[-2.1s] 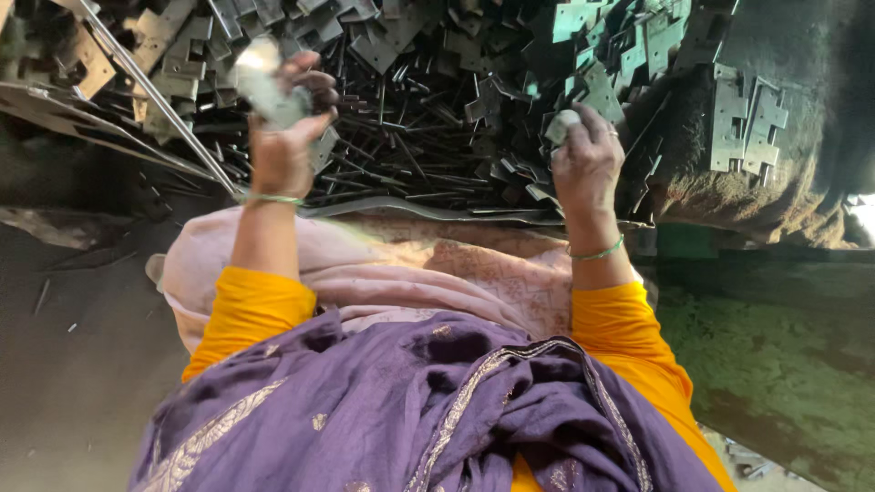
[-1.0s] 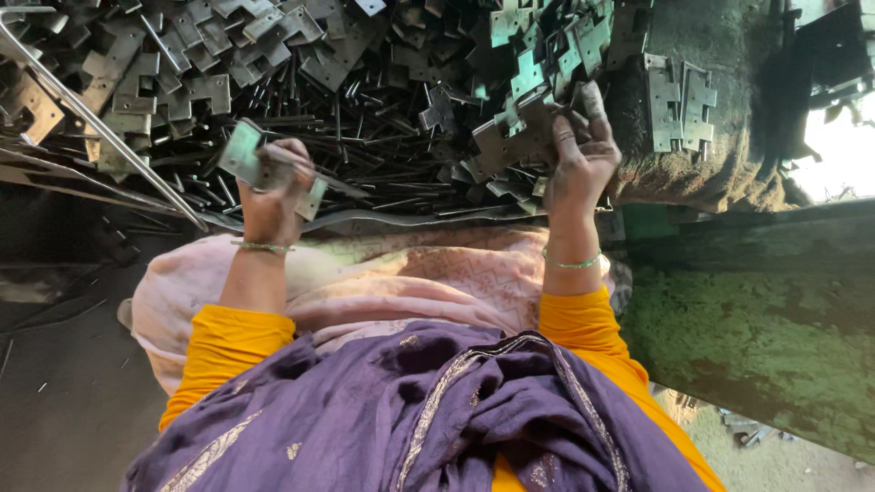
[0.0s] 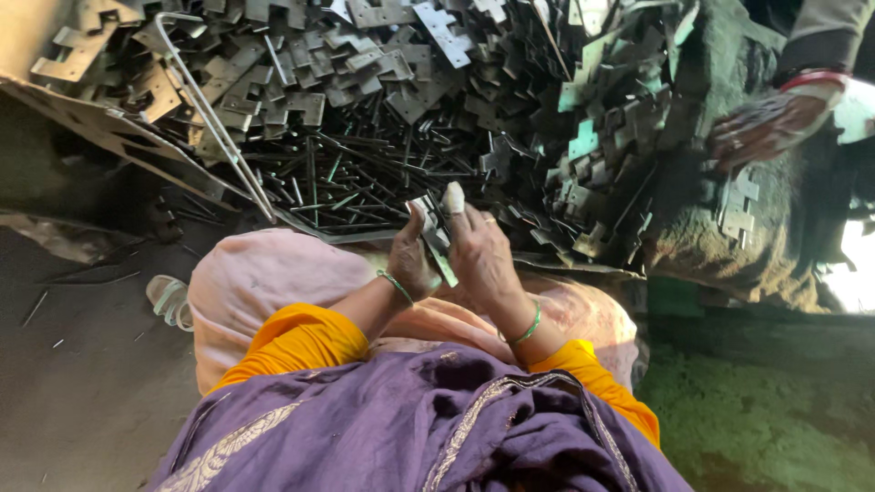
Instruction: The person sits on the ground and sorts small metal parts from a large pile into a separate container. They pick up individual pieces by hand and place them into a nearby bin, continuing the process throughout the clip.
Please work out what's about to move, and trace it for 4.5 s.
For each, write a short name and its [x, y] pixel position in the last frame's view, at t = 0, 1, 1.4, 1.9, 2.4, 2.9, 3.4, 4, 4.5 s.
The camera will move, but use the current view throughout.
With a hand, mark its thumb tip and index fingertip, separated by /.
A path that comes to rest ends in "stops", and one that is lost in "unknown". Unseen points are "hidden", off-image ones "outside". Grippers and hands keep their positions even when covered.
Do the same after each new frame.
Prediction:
long metal tongs: [212, 116] [232, 93] [266, 128] [384, 27] [521, 169] [444, 96] outside outside outside
steel hinge leaf: [429, 241] [521, 211] [654, 187] hidden hidden hidden hidden hidden hidden
steel hinge leaf: [440, 232] [526, 216] [660, 192] hidden hidden hidden hidden hidden hidden
left hand: [413, 201]/[455, 206] [304, 157]/[255, 122] [280, 159]/[281, 134] [387, 181]/[375, 134] [468, 269]/[473, 197] [258, 147]/[188, 139] [262, 156]/[202, 132] [256, 167]/[212, 134] [252, 164]/[215, 132]
right hand: [460, 233]/[456, 190] [542, 230]/[531, 207] [643, 210]/[648, 203] [686, 194]/[711, 174] [527, 199]/[506, 198] [456, 134]/[467, 77] [441, 14]/[436, 11] outside outside

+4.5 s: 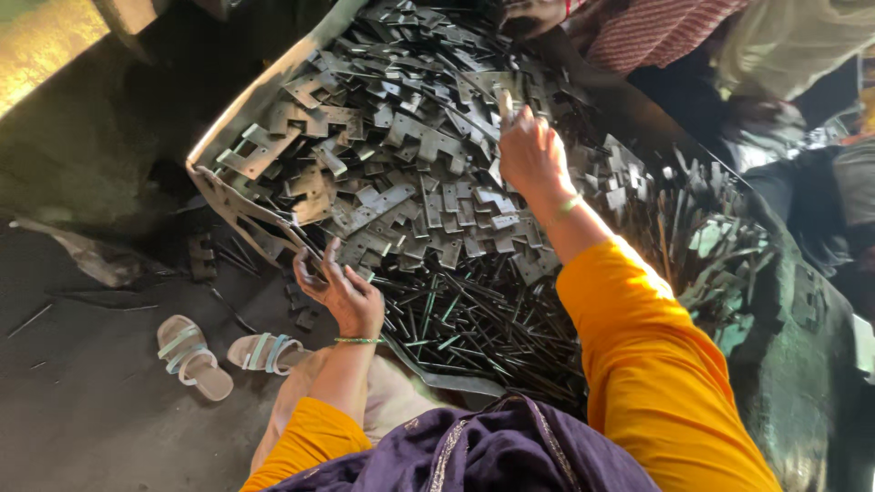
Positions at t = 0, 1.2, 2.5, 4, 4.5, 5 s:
long metal tongs: [492, 120] [553, 343] [511, 247] [469, 263] [592, 297] [577, 342]
left hand: [346, 271]/[333, 240] [360, 273]/[326, 254] [377, 261]/[337, 241] [436, 302]/[401, 253] [437, 296]/[427, 268] [445, 308]/[441, 281]
right hand: [515, 143]/[515, 101] [582, 411]/[581, 378] [535, 324]/[546, 287] [519, 337]/[516, 289] [591, 366]/[595, 357] [598, 418]/[614, 383]

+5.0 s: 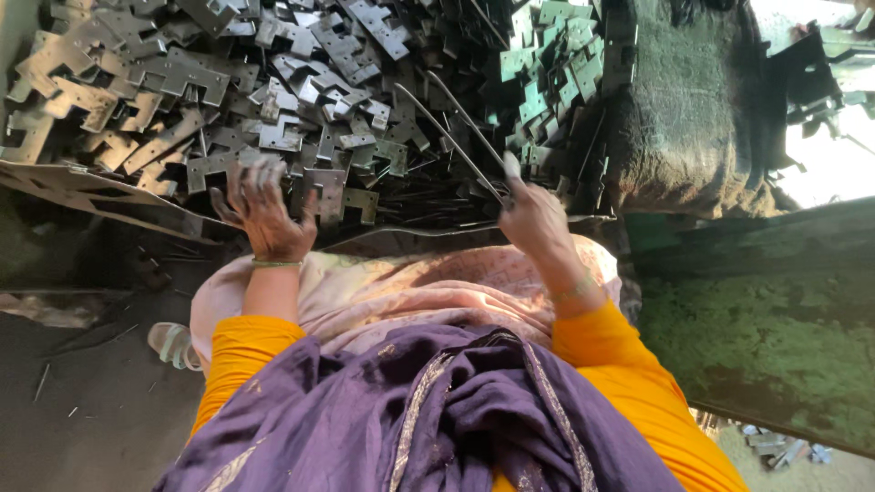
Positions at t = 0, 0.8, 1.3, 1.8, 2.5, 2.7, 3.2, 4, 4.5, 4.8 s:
long metal tongs: [462, 144] [456, 154] [398, 119] [458, 197] [487, 217] [453, 158] [206, 100] stops
steel hinge leaf: hidden hidden hidden hidden hidden hidden [353, 203] [249, 191] [346, 194] [314, 205]
steel hinge leaf: hidden hidden hidden hidden hidden hidden hidden [472, 163] [495, 141] [461, 169]
left hand: [308, 189]/[279, 165] [299, 185]/[275, 168] [297, 185]/[276, 170] [300, 188]/[276, 169] [356, 208]/[341, 178] [362, 204]/[357, 183] [385, 220]/[384, 182] [262, 144]/[269, 132] [361, 193]/[357, 176] [323, 159]/[338, 152]
right hand: [512, 202]/[513, 161] [501, 202]/[508, 167] [443, 178]/[444, 143] [537, 246]/[523, 189] [562, 280]/[554, 247] [521, 226]/[530, 178] [460, 119]/[453, 77] [490, 165]/[498, 156] [504, 177]/[514, 127] [464, 186]/[477, 138]

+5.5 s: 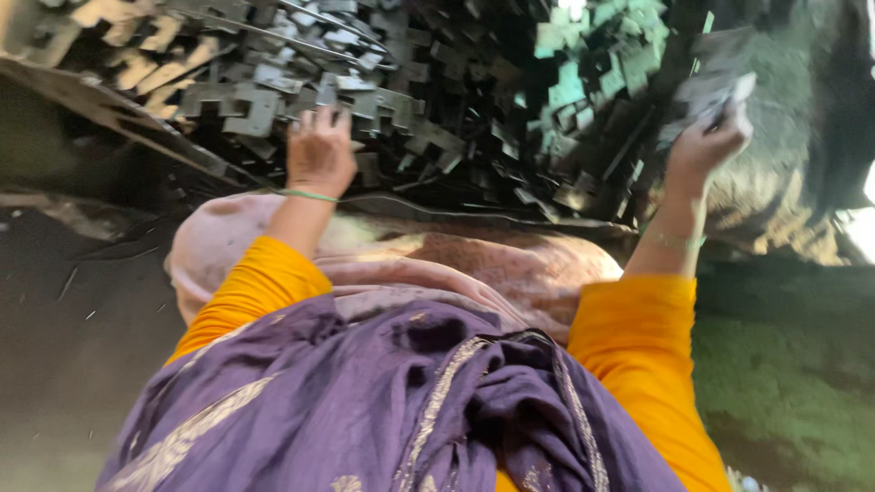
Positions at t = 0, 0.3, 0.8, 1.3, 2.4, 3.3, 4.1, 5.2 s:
steel hinge leaf: [704, 107] [706, 113] [710, 126] [710, 126] [710, 126] hidden hidden hidden
steel hinge leaf: [714, 109] [717, 116] [724, 129] [724, 129] [724, 129] hidden hidden hidden
steel hinge leaf: hidden [316, 108] [303, 108] [396, 165] [394, 163] [748, 86] [723, 123] [723, 123]
steel hinge leaf: hidden hidden hidden [501, 147] [409, 171] [755, 89] [737, 127] [737, 127]
steel hinge leaf: hidden hidden hidden hidden hidden [395, 143] [292, 114] [377, 158]
steel hinge leaf: hidden hidden hidden hidden hidden hidden [543, 74] [464, 119]
left hand: [352, 140]/[343, 111] [333, 123]/[334, 119] [288, 67]/[297, 64] [391, 173]/[388, 169] [374, 129]/[419, 143] [386, 156]/[385, 149] [238, 73]/[277, 57] [371, 128]/[388, 120]
right hand: [697, 111]/[720, 86] [707, 139]/[722, 107] [495, 135]/[489, 115] [510, 173]/[506, 144] [423, 212]/[420, 176] [732, 135]/[767, 90] [556, 75]/[554, 67] [461, 157]/[468, 117]

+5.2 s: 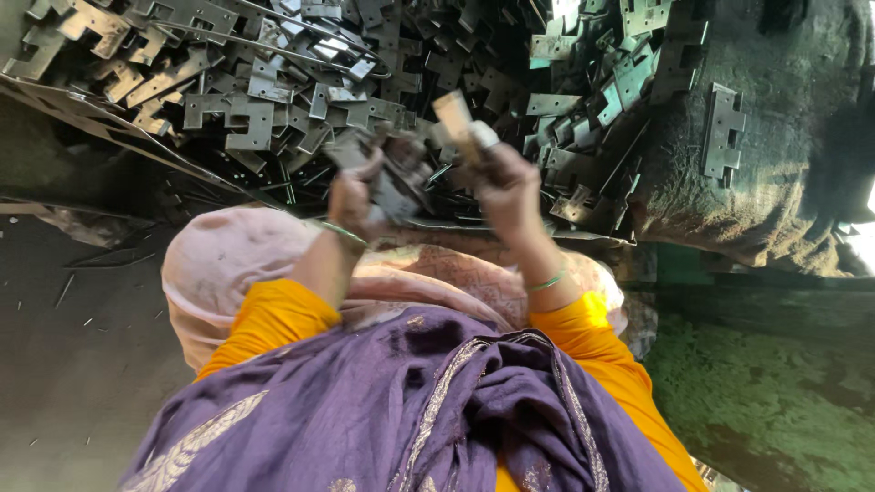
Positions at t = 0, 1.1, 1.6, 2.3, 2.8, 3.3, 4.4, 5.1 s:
steel hinge leaf: [379, 171] [630, 90] [718, 110] [683, 131] [683, 131] [683, 131] hidden hidden
steel hinge leaf: [462, 133] [643, 100] [726, 115] [697, 135] [697, 135] [697, 135] hidden hidden
steel hinge leaf: hidden [329, 137] [312, 109] [401, 178] [299, 142] [362, 171] [540, 123] [720, 156]
steel hinge leaf: hidden hidden hidden hidden [512, 136] [525, 135] [555, 127] [735, 161]
left hand: [373, 140]/[389, 131] [319, 157]/[316, 133] [318, 95]/[318, 75] [410, 176]/[408, 173] [321, 121]/[323, 123] [364, 150]/[381, 131] [365, 135]/[352, 126] [319, 124]/[310, 89]
right hand: [462, 167]/[468, 128] [593, 135]/[605, 103] [680, 150]/[701, 114] [482, 191]/[474, 170] [546, 131]/[560, 110] [543, 177]/[543, 147] [565, 165]/[581, 126] [560, 170]/[564, 155]

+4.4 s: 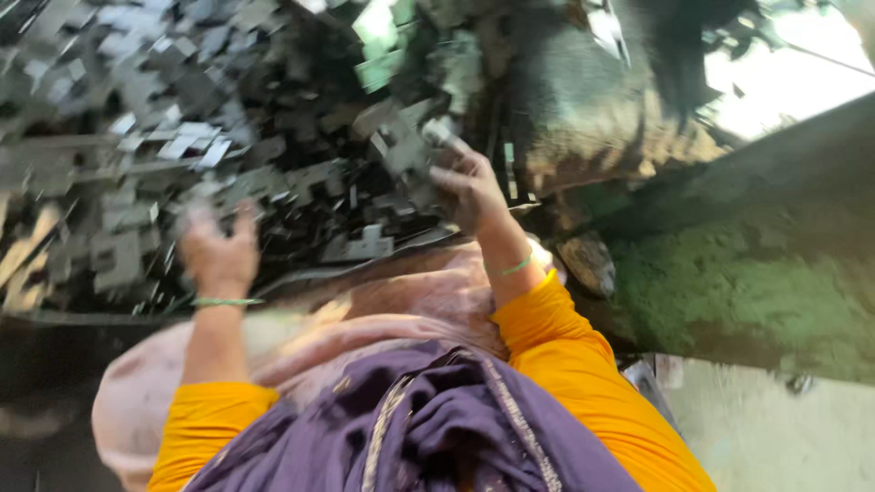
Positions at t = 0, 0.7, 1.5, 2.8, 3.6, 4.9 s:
steel hinge leaf: [403, 144] [572, 111] hidden hidden hidden hidden
steel hinge leaf: [414, 144] [585, 111] hidden hidden hidden hidden
steel hinge leaf: hidden [231, 215] [161, 217] [263, 260] hidden [527, 101]
steel hinge leaf: hidden [438, 150] [403, 147] [327, 223] hidden [539, 100]
left hand: [251, 213]/[237, 209] [202, 220]/[177, 193] [166, 243]/[152, 225] [258, 239]/[265, 220] [223, 221]/[168, 208] [308, 247]/[299, 235]
right hand: [445, 170]/[445, 130] [449, 173]/[447, 158] [431, 118]/[430, 95] [353, 215]/[343, 190] [575, 103]/[583, 69] [417, 143]/[420, 126]

